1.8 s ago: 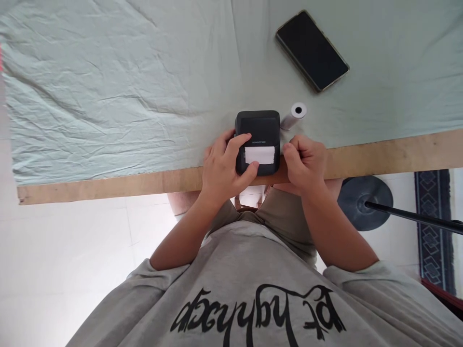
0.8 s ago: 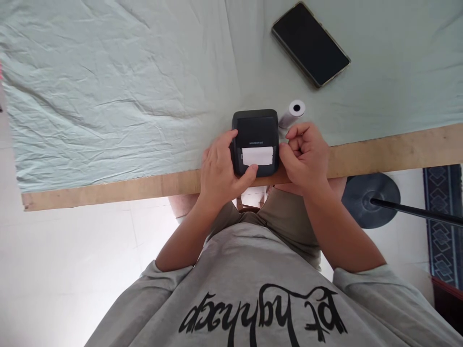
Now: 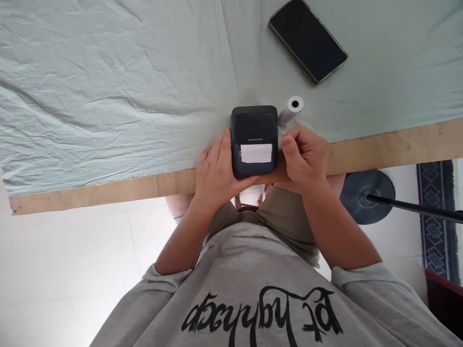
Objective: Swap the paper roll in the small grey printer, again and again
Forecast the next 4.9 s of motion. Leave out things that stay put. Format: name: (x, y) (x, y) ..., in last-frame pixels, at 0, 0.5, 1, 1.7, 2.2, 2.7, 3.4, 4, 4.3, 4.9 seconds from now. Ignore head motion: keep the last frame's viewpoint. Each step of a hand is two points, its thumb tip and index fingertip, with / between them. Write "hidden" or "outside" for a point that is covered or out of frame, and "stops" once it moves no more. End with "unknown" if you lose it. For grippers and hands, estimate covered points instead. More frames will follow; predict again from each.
thin paper roll with wide black core: (256, 153) (256, 153) (256, 153) (256, 153) (252, 136) (259, 122) (339, 102) (329, 104) stops
left hand: (262, 177)/(232, 128) (264, 178)/(231, 129) (262, 177)/(236, 129) (254, 164)/(231, 131) (252, 163)/(230, 133) (234, 164)/(230, 134) (237, 163)/(231, 133) stops
right hand: (280, 135)/(282, 150) (279, 143)/(283, 144) (278, 143)/(283, 143) (277, 129)/(289, 126) (263, 128)/(252, 123) (283, 120)/(270, 93) (323, 102)/(331, 94) (289, 123)/(289, 91) (290, 123)/(291, 82) (285, 121)/(289, 88)

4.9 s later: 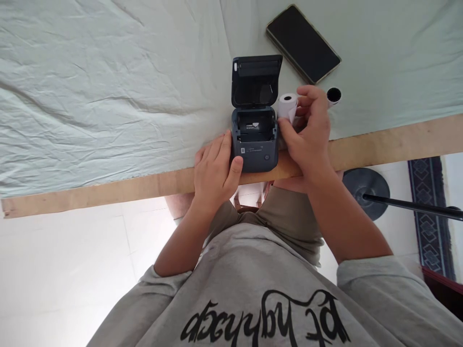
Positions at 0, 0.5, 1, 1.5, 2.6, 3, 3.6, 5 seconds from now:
white paper roll with narrow core: (287, 112) (279, 110) (251, 128) (254, 139) (257, 150) stops
left hand: (242, 158)/(233, 132) (241, 158)/(233, 132) (241, 158)/(232, 132) (244, 148)/(236, 133) (257, 164)/(244, 130) (256, 159)/(244, 131) stops
right hand: (284, 120)/(287, 88) (279, 119)/(268, 104) (258, 128)/(254, 130) (258, 163)/(252, 158) (262, 127)/(263, 102) (261, 128)/(255, 105) (268, 124)/(260, 110) (269, 133)/(261, 104)

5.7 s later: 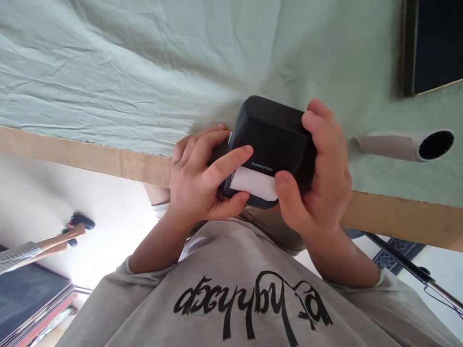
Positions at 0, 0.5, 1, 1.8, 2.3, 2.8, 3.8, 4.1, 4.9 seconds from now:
small grey printer: (266, 149) (265, 149) (267, 161) (266, 161) (264, 162) (267, 162) stops
left hand: (251, 196)/(253, 149) (250, 195)/(255, 150) (250, 197)/(252, 144) (249, 197)/(252, 147) (258, 209)/(239, 132) (261, 213)/(240, 131) (259, 202)/(237, 129) stops
right hand: (280, 178)/(298, 111) (278, 181)/(302, 114) (280, 176)/(298, 123) (280, 175)/(297, 122) (281, 176)/(296, 124) (282, 175)/(302, 122) (282, 172)/(298, 125) stops

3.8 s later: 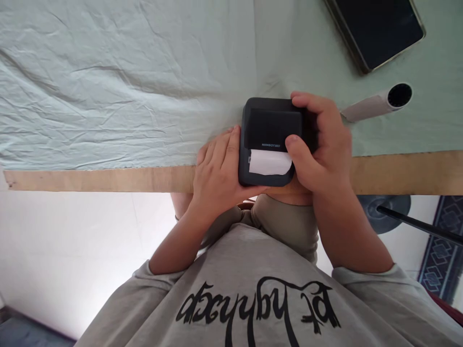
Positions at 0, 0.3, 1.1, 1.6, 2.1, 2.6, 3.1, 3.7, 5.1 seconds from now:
small grey printer: (271, 141) (272, 141) (273, 140) (273, 141) (270, 139) (269, 140) (269, 140) (270, 142) (258, 138)
white paper roll with narrow core: (270, 162) (270, 162) (270, 162) (270, 162) (270, 162) (270, 162) (270, 162) (270, 162) (272, 142)
left hand: (276, 184)/(243, 127) (277, 184)/(245, 127) (276, 185)/(244, 127) (275, 186)/(243, 126) (277, 184)/(243, 124) (275, 183)/(241, 125) (275, 182)/(244, 126) (269, 172)/(242, 127) (242, 174)/(239, 129)
right hand: (287, 140)/(288, 102) (288, 141)/(289, 104) (285, 142)/(289, 103) (285, 139)/(288, 102) (276, 152)/(285, 102) (293, 133)/(298, 97) (280, 141)/(297, 98) (289, 144)/(300, 101) (272, 140)/(265, 116)

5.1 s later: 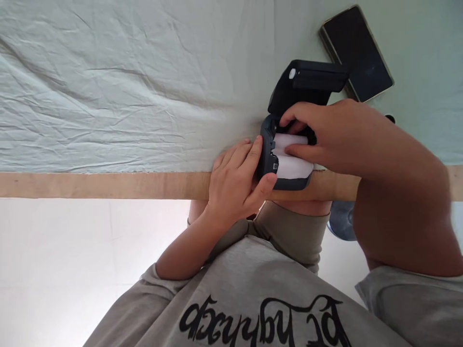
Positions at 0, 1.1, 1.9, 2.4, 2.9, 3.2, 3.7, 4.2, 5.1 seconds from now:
small grey printer: (288, 147) (295, 141) (294, 141) (291, 144) (292, 144) (292, 142) (294, 142) (296, 146) (286, 158)
thin paper roll with wide black core: (389, 119) (389, 119) (363, 127) (326, 133) (298, 136) (293, 145) (293, 149) (295, 159) (292, 166)
white paper roll with narrow core: (291, 151) (415, 123) stops
left hand: (280, 177)/(262, 138) (278, 172)/(266, 136) (278, 171)/(266, 135) (279, 173)/(267, 136) (279, 174)/(267, 136) (282, 176)/(267, 138) outside/(306, 54) unknown
right hand: (289, 150)/(282, 129) (389, 138)/(445, 105) (346, 139)/(358, 112) (319, 148)/(312, 126) (294, 144)/(295, 151) (289, 162)/(293, 166) (288, 170)/(291, 170) (290, 169)/(294, 169) (354, 138)/(329, 153)

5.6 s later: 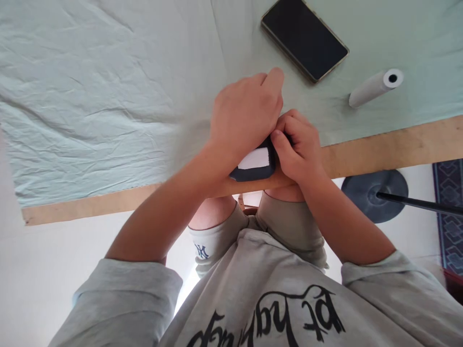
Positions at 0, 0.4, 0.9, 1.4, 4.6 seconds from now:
small grey printer: (255, 151) (249, 143) (249, 143) (250, 143) (245, 135)
white paper roll with narrow core: (375, 88) (375, 88) (375, 88) (375, 88) (367, 91)
left hand: (272, 96)/(272, 96) (246, 181)/(229, 130) (260, 181)/(227, 136) (259, 180)/(227, 137) (228, 172)/(225, 138)
right hand: (272, 131)/(273, 145) (271, 131)/(270, 145) (269, 131)/(267, 119) (264, 138)/(270, 121) (359, 98)/(368, 74)

